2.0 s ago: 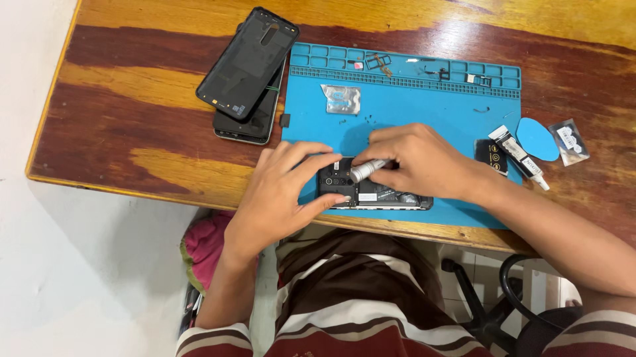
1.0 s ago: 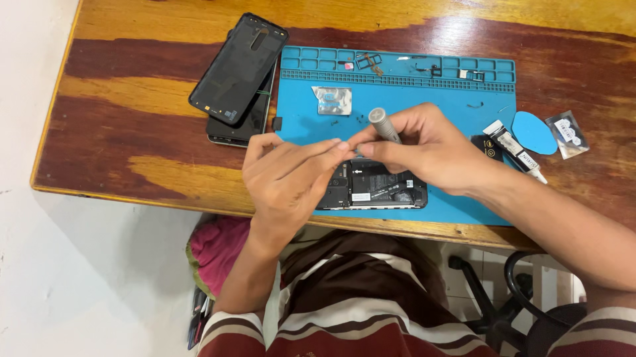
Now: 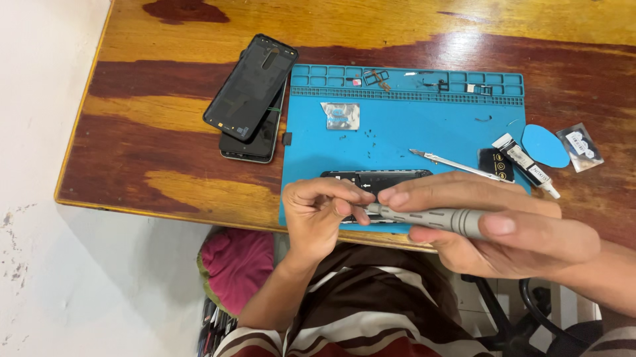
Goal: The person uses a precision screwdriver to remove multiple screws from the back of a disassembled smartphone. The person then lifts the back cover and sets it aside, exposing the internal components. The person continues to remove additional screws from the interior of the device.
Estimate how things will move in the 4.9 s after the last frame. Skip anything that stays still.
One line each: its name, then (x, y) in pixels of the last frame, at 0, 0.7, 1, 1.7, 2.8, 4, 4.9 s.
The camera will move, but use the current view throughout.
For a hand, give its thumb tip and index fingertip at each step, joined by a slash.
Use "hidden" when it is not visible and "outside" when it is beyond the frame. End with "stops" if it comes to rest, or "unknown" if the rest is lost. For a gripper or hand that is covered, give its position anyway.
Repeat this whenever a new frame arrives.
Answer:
gray precision screwdriver: (432, 218) (418, 214) (419, 218) (380, 163) (373, 164) (366, 160) (370, 158)
left hand: (345, 204)/(357, 197) (339, 215)/(351, 203) (336, 218)/(350, 207) (366, 205)/(363, 173) (368, 209)/(357, 172) (355, 217)/(346, 171) (347, 222)/(336, 157)
right hand: (420, 233)/(450, 206) (417, 234)/(451, 202) (414, 246)/(452, 215) (376, 170)/(379, 134) (365, 171)/(365, 137) (374, 193)/(361, 144) (373, 188)/(363, 132)

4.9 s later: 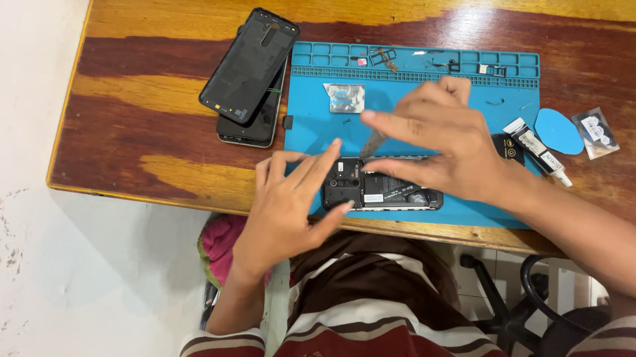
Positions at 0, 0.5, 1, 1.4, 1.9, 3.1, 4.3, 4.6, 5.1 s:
gray precision screwdriver: (374, 144) (373, 142) (424, 63) (432, 50) (431, 51) (440, 180) (432, 184) (432, 188) (384, 173)
left hand: (349, 209)/(338, 143) (347, 210)/(333, 166) (347, 204)/(334, 155) (365, 135)/(365, 135) (361, 123)/(354, 120) (365, 147)/(382, 155) (358, 149)/(376, 156) (359, 165)/(366, 164) (348, 199)/(361, 189)
right hand: (376, 174)/(367, 116) (372, 159)/(363, 118) (419, 74)/(437, 9) (436, 57)/(444, 33) (447, 53)/(449, 46) (441, 180)/(519, 186) (433, 183)/(509, 201) (430, 181)/(496, 180) (388, 177)/(385, 145)

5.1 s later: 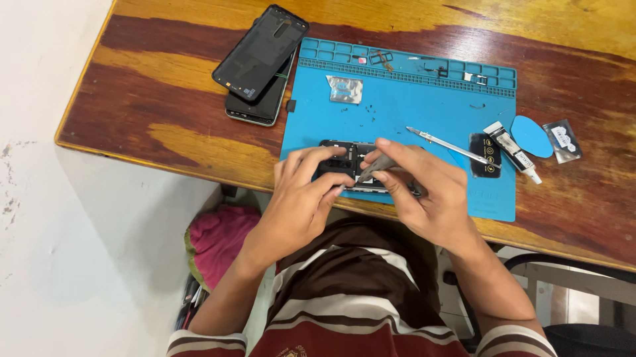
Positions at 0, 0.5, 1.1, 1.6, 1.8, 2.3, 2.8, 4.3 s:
gray precision screwdriver: (376, 167) (373, 167) (367, 178) (366, 174) (366, 175) (368, 174) (371, 171) (449, 151)
left hand: (340, 193)/(353, 183) (335, 192)/(348, 185) (333, 186)/(338, 148) (335, 179)/(339, 158) (336, 181)/(337, 155) (333, 204)/(338, 155) (338, 216)/(329, 183) (334, 196)/(336, 186)
right hand: (379, 172)/(378, 139) (374, 174)/(371, 143) (373, 195)/(362, 157) (369, 199)/(366, 158) (369, 193)/(364, 161) (368, 185)/(365, 157) (372, 179)/(376, 149) (445, 153)/(491, 112)

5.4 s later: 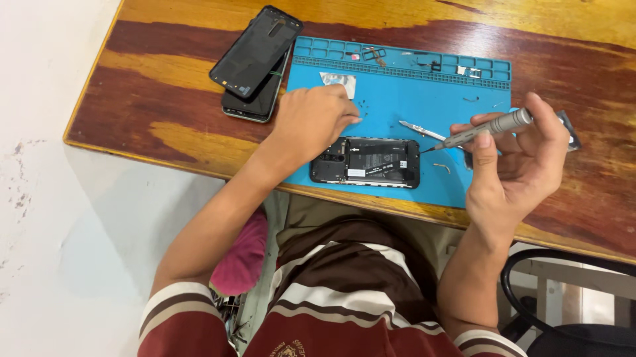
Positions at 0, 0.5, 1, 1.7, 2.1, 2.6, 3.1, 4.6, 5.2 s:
gray precision screwdriver: (475, 133) (474, 137) (425, 130) (388, 141) (381, 141) (384, 140) (385, 140) (350, 168) (345, 177)
left hand: (357, 120)/(355, 118) (344, 117)/(332, 116) (334, 129)/(340, 141) (316, 118)/(326, 138) (321, 119)/(331, 139) (324, 118)/(332, 140) (325, 119)/(331, 142) (338, 212)/(333, 181) (336, 208)/(329, 179)
right hand: (482, 127)/(523, 104) (482, 132)/(524, 108) (428, 134)/(476, 111) (392, 146)/(440, 133) (384, 148)/(432, 136) (385, 147)/(433, 135) (388, 147)/(435, 133) (351, 177)/(356, 147) (353, 192)/(354, 168)

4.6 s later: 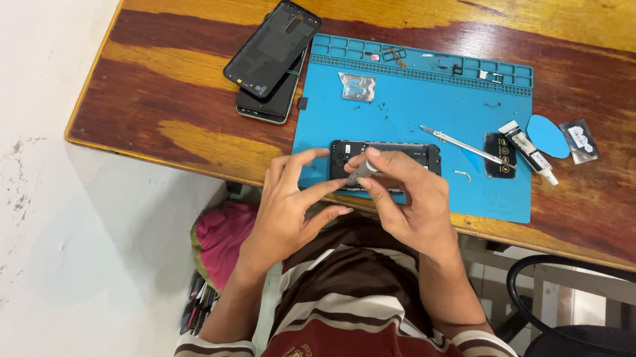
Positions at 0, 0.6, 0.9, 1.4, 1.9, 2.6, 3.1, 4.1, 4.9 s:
gray precision screwdriver: (363, 172) (359, 180) (364, 173) (363, 171) (474, 136) (465, 138) (467, 139) (402, 138) (369, 161)
left hand: (347, 214)/(342, 183) (345, 211)/(339, 180) (343, 207)/(336, 185) (347, 201)/(338, 181) (370, 123)/(375, 111) (376, 105)/(365, 97) (355, 109)/(344, 108) (328, 117)/(334, 132) (339, 203)/(336, 176)
right hand: (362, 180)/(371, 150) (365, 196)/(369, 172) (357, 194)/(375, 161) (355, 184)/(373, 159) (466, 134)/(518, 124) (458, 137)/(509, 128) (459, 136)/(511, 128) (397, 140)/(452, 139) (362, 168)/(387, 140)

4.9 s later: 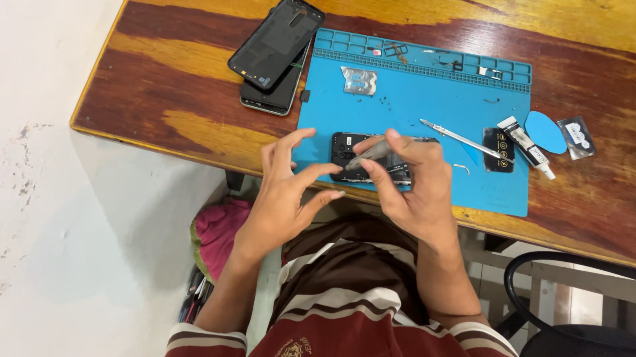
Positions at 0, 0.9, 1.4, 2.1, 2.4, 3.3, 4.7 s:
gray precision screwdriver: (370, 155) (355, 161) (388, 162) (389, 189) (389, 187) (390, 170) (357, 158)
left hand: (339, 198)/(337, 171) (334, 182)/(330, 161) (324, 180)/(320, 174) (314, 181)/(325, 187) (317, 181)/(326, 188) (344, 188)/(337, 173) (340, 206)/(333, 187)
right hand: (363, 163)/(388, 134) (350, 170)/(366, 146) (379, 170)/(427, 145) (391, 196)/(455, 181) (388, 193)/(451, 179) (384, 175)/(430, 151) (357, 169)/(367, 142)

